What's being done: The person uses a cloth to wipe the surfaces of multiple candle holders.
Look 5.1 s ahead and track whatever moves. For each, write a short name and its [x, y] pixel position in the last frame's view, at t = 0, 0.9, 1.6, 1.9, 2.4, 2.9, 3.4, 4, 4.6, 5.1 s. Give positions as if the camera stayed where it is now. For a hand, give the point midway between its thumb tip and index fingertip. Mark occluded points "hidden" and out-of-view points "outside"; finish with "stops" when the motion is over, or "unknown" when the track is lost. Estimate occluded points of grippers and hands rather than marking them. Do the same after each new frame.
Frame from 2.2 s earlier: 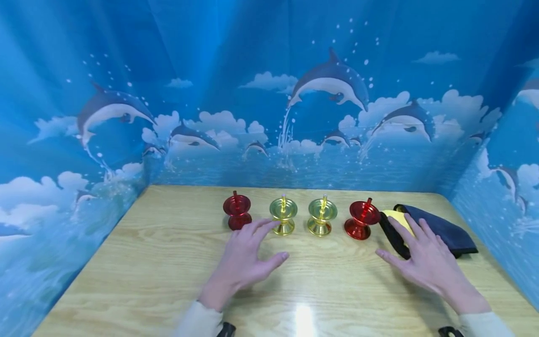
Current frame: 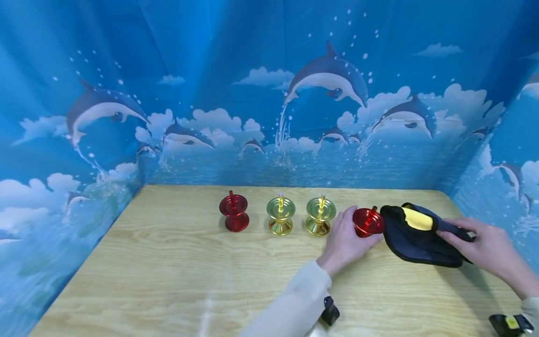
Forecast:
red metallic candle holder: [366, 224] [369, 230] [363, 230] [361, 229] [360, 227] [358, 228] [349, 225] [341, 220] [343, 224] [343, 224]
dark gray and yellow cloth: [421, 236] [410, 238] [398, 238] [391, 237] [392, 239] [387, 237] [383, 238] [379, 234] [379, 230] [371, 231]
left hand: [369, 220] [377, 230] [380, 234] [374, 232] [371, 223] [368, 224] [360, 218] [346, 212] [347, 218] [350, 221]
right hand: [441, 230] [410, 229] [393, 221] [389, 218] [389, 220] [384, 214] [381, 214] [370, 234] [386, 210] [364, 217]

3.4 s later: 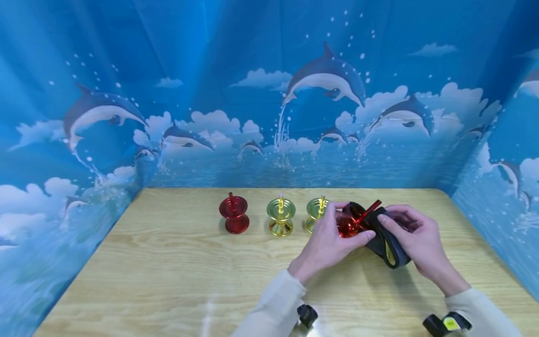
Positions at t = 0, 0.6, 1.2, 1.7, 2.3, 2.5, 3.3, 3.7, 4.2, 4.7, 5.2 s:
red metallic candle holder: [349, 225] [341, 220] [344, 224] [343, 224] [345, 226] [345, 225] [342, 228] [338, 225] [336, 222] [336, 230] [341, 231]
dark gray and yellow cloth: [385, 237] [382, 233] [381, 230] [374, 231] [374, 232] [374, 234] [375, 243] [372, 243] [363, 245] [359, 246] [360, 249]
left hand: [361, 218] [346, 212] [348, 217] [351, 221] [354, 223] [354, 221] [354, 226] [348, 227] [340, 226] stops
right hand: [381, 213] [371, 234] [386, 210] [365, 216] [364, 213] unknown

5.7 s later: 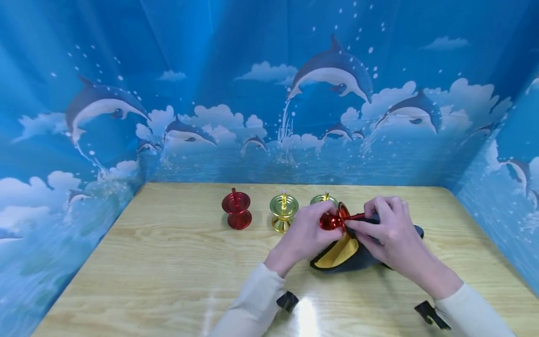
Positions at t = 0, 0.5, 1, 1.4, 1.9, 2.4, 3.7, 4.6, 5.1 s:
red metallic candle holder: [335, 220] [338, 226] [341, 222] [331, 216] [340, 225] [338, 220] [340, 214] [337, 207] [336, 210]
left hand: [339, 227] [344, 230] [333, 222] [324, 220] [337, 229] [338, 221] [335, 216] [325, 204] [332, 211]
right hand: [351, 229] [359, 235] [367, 232] [376, 224] [361, 214] [355, 210] [361, 206] [355, 207] [365, 212]

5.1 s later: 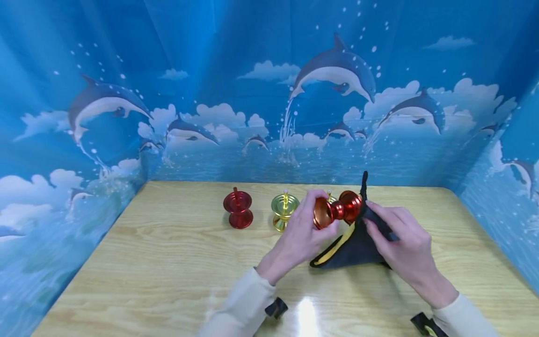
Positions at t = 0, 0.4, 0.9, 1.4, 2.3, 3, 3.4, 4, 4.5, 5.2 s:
red metallic candle holder: [338, 210] [335, 225] [329, 228] [349, 240] [351, 251] [345, 246] [350, 253] [345, 246] [341, 232] [332, 229]
dark gray and yellow cloth: [360, 242] [374, 234] [401, 216] [393, 240] [394, 252] [383, 247] [394, 252] [380, 247] [383, 240] [368, 233]
left hand: [334, 212] [332, 228] [323, 229] [340, 241] [346, 250] [342, 246] [347, 254] [343, 244] [335, 228] [331, 219]
right hand: [367, 212] [380, 201] [444, 173] [376, 213] [365, 235] [361, 243] [356, 242] [360, 244] [359, 222] [342, 239]

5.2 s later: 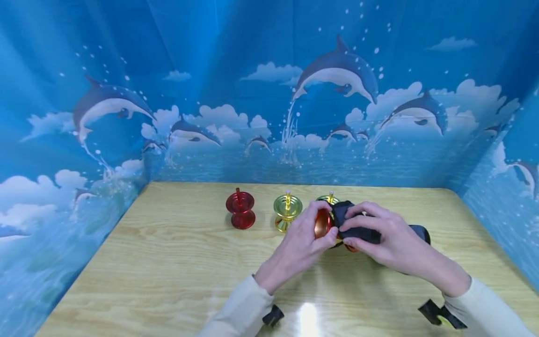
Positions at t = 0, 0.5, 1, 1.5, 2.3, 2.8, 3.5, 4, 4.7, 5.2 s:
red metallic candle holder: [334, 229] [338, 237] [334, 230] [335, 226] [352, 248] [355, 254] [357, 258] [350, 255] [358, 256] [353, 255]
dark gray and yellow cloth: [371, 234] [370, 234] [368, 233] [371, 232] [392, 244] [398, 256] [396, 253] [393, 255] stops
left hand: [334, 220] [338, 231] [337, 223] [329, 213] [344, 238] [348, 248] [351, 259] [345, 260] [350, 263] [343, 258]
right hand: [345, 240] [343, 232] [341, 232] [352, 222] [365, 215] [351, 238] [362, 240] [351, 242] [348, 240] [359, 237]

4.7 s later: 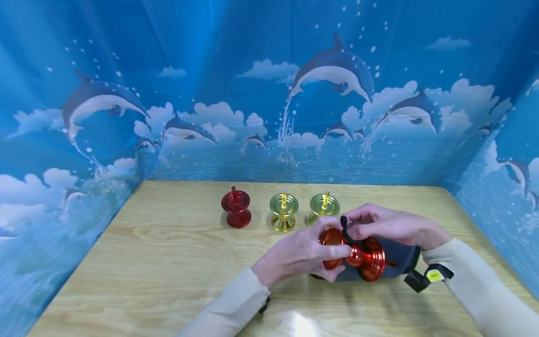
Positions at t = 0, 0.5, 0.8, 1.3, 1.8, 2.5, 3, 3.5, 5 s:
red metallic candle holder: [355, 255] [350, 254] [344, 249] [343, 242] [341, 238] [331, 232] [342, 244] [346, 254] [342, 254]
dark gray and yellow cloth: [390, 256] [388, 254] [385, 251] [378, 251] [371, 244] [366, 239] [358, 239] [362, 243] [370, 252]
left hand: [347, 261] [340, 257] [339, 246] [333, 227] [327, 218] [325, 215] [332, 230] [341, 249] [331, 238]
right hand: [345, 239] [356, 236] [350, 224] [338, 228] [335, 238] [331, 250] [336, 235] [339, 247] [339, 236]

